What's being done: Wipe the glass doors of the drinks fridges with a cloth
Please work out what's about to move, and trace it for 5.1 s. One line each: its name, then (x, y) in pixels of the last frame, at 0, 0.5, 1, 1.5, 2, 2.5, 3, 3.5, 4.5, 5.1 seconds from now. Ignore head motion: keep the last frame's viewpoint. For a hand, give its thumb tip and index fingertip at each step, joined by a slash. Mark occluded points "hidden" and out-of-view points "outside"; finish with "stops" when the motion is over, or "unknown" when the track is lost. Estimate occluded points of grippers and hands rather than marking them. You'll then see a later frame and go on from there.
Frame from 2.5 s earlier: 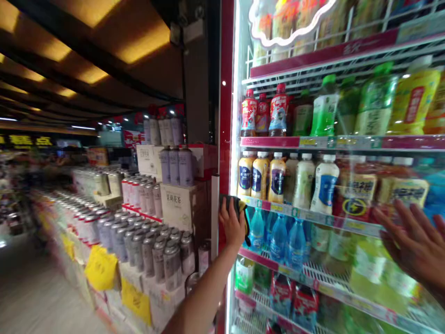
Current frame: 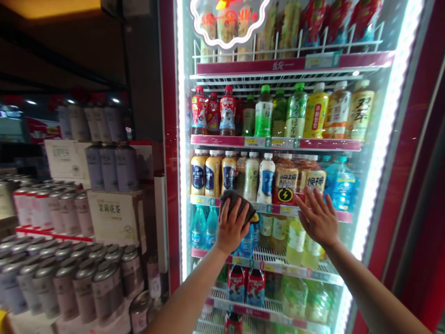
dark grey and yellow cloth: (238, 208) (251, 198) (260, 190) (261, 196) (273, 193) (294, 189) (307, 189) (322, 190) (340, 187) (348, 198)
left hand: (247, 222)/(248, 206) (260, 212)/(260, 196) (271, 204)/(271, 187) (272, 209)/(270, 192) (283, 211)/(284, 193) (302, 204)/(305, 184) (316, 210)/(320, 188) (328, 209)/(336, 188) (344, 209)/(359, 190) (346, 218)/(368, 207)
right hand: (297, 211)/(296, 197) (296, 210)/(298, 195) (298, 209)/(299, 194) (298, 208)/(299, 193) (302, 208)/(299, 191) (343, 243)/(335, 221) (327, 256)/(326, 235) (329, 257)/(325, 236) (338, 265)/(326, 237) (358, 300)/(332, 260)

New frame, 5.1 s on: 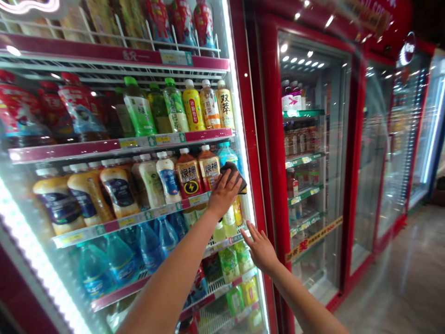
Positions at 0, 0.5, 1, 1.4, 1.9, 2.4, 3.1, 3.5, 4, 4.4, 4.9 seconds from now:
dark grey and yellow cloth: (234, 180) (254, 198) (258, 193) (252, 197) (226, 206) (196, 229) (178, 226) (171, 232) (147, 245) (138, 251) (103, 271)
left hand: (237, 196)/(244, 182) (255, 203)/(262, 199) (259, 202)/(267, 197) (252, 208)/(261, 201) (229, 220)/(236, 209) (207, 240)/(207, 225) (191, 237)/(188, 220) (182, 246)/(180, 228) (164, 255)/(155, 239) (153, 261)/(146, 244) (122, 279)/(113, 262)
right hand: (257, 249)/(240, 230) (257, 250)/(240, 230) (259, 249)/(240, 230) (259, 247)/(241, 230) (259, 249)/(242, 231) (256, 252)/(243, 232) (251, 250)/(242, 234) (220, 254)/(206, 246) (211, 252)/(201, 242) (209, 255)/(202, 244) (210, 257)/(202, 244)

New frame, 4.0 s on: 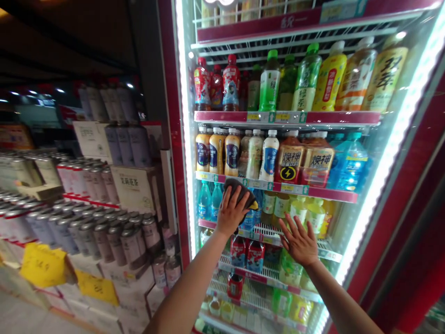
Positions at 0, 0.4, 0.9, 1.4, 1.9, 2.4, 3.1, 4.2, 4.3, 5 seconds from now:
dark grey and yellow cloth: (240, 197) (234, 197) (213, 197) (197, 201) (190, 201) (191, 202) (193, 221) (223, 201) (232, 208) (246, 221)
left hand: (247, 211)/(248, 195) (240, 210)/(241, 196) (220, 209)/(220, 195) (206, 207)/(202, 193) (195, 197)/(185, 186) (197, 198)/(188, 188) (200, 219)/(191, 208) (232, 212)/(227, 198) (237, 219)/(237, 205) (250, 230)/(258, 221)

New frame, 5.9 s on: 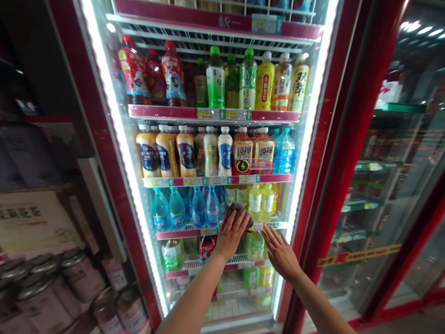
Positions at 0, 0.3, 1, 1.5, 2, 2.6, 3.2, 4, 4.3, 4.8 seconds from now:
dark grey and yellow cloth: (237, 219) (231, 209) (263, 203) (276, 200) (290, 206) (296, 228) (298, 226) (288, 238) (267, 249) (247, 248)
left hand: (238, 228)/(247, 217) (235, 219)/(239, 205) (268, 212)/(272, 197) (277, 211)/(285, 197) (290, 218)/(299, 209) (295, 234)/(308, 232) (295, 236)/(309, 233) (284, 245)/(298, 241) (267, 255)/(279, 249) (246, 257)/(257, 250)
right hand: (272, 248)/(261, 232) (283, 246)/(270, 232) (300, 245)/(287, 232) (307, 251)/(293, 238) (304, 256)/(290, 240) (310, 273)/(292, 254) (320, 281)/(311, 259) (312, 277)/(307, 256) (305, 279)/(300, 259) (277, 278)/(274, 260)

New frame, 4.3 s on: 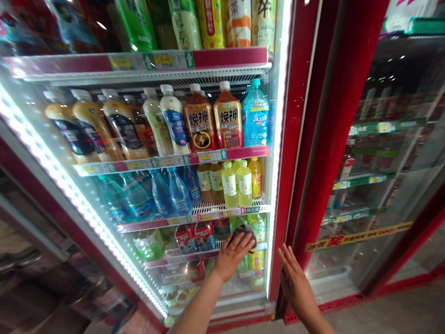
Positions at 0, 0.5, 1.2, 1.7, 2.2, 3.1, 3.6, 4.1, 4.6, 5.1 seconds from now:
dark grey and yellow cloth: (243, 239) (219, 239) (193, 242) (197, 252) (180, 255) (144, 260) (126, 271) (128, 292) (127, 290) (148, 276)
left hand: (242, 245)/(255, 239) (218, 249)/(229, 242) (207, 246)/(206, 238) (209, 258)/(204, 248) (190, 257)/(187, 253) (155, 257)/(146, 249) (140, 263)/(122, 257) (139, 282)/(124, 277) (136, 281)/(122, 275) (159, 274)/(155, 265)
right hand: (285, 270)/(278, 250) (252, 271)/(248, 252) (238, 260)/(229, 253) (229, 257)/(223, 255) (212, 269)/(204, 270) (210, 275)/(204, 271) (210, 278)/(204, 273) (212, 277)/(205, 275) (211, 278)/(205, 275) (211, 270)/(205, 269)

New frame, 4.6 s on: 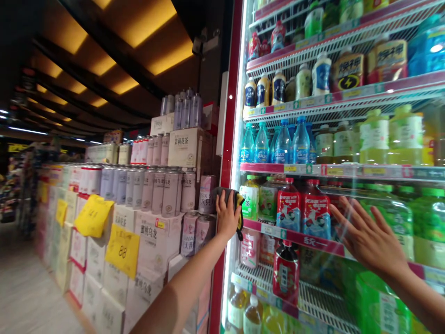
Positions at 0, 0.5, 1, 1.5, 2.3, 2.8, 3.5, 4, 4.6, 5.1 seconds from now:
dark grey and yellow cloth: (229, 206) (250, 200) (259, 197) (280, 201) (288, 181) (311, 187) (334, 205) (353, 216) (385, 208) (400, 231)
left hand: (238, 203)/(232, 190) (258, 207)/(260, 192) (266, 209)/(271, 194) (285, 218)/(295, 204) (299, 193)/(298, 174) (320, 204)/(323, 182) (335, 227)/(358, 212) (363, 240)/(386, 222) (334, 219)/(345, 196) (335, 227)/(338, 203)
right hand: (335, 232)/(332, 208) (332, 228)/(330, 206) (331, 227)/(332, 204) (331, 224)/(331, 202) (336, 223)/(337, 200) (400, 264)/(372, 238) (383, 264)/(372, 237) (435, 281)/(400, 253) (367, 227)/(364, 200) (375, 236)/(353, 217)

